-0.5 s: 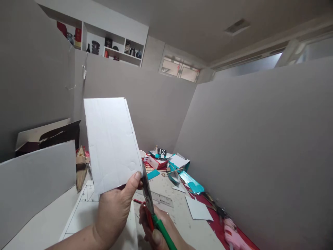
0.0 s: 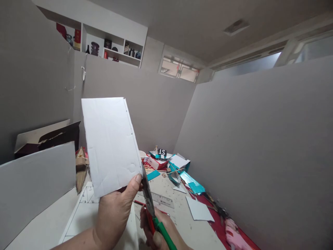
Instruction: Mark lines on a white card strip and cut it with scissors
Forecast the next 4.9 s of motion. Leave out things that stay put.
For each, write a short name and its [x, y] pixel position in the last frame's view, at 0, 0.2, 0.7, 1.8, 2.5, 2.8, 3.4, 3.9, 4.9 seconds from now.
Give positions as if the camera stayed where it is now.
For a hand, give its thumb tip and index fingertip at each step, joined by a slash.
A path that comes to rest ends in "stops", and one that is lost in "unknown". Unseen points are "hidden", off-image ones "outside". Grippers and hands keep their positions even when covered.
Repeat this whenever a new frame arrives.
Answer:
white card strip: [111, 146] [111, 146] [111, 146] [113, 148] [117, 151] [130, 140] [116, 144] [117, 147] [118, 148]
scissors with green and red handles: [151, 210] [151, 211] [151, 211] [151, 211] [153, 211] [161, 201] [156, 201] stops
left hand: [140, 174]/[138, 184] [140, 175]/[139, 189] [140, 175]/[139, 189] [140, 176]/[137, 192] [144, 180]/[140, 199] [153, 190]/[154, 187] [127, 153]/[122, 143] [129, 156]/[121, 142] [130, 156]/[122, 143]
right hand: [153, 234]/[144, 227] [154, 235]/[143, 228] [154, 233]/[145, 231] [151, 232]/[147, 239] [155, 231]/[148, 241] [163, 211]/[154, 226] [162, 223]/[153, 225] [162, 224]/[154, 224] [155, 218]/[158, 229]

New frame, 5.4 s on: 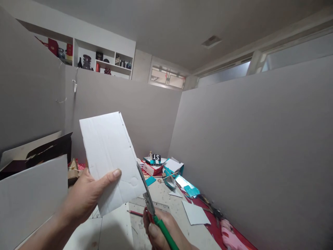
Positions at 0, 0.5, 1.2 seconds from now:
white card strip: [111, 161] [113, 162] [117, 166]
left hand: [122, 167]/[115, 154] [124, 169]/[119, 156] [129, 173]/[122, 158]

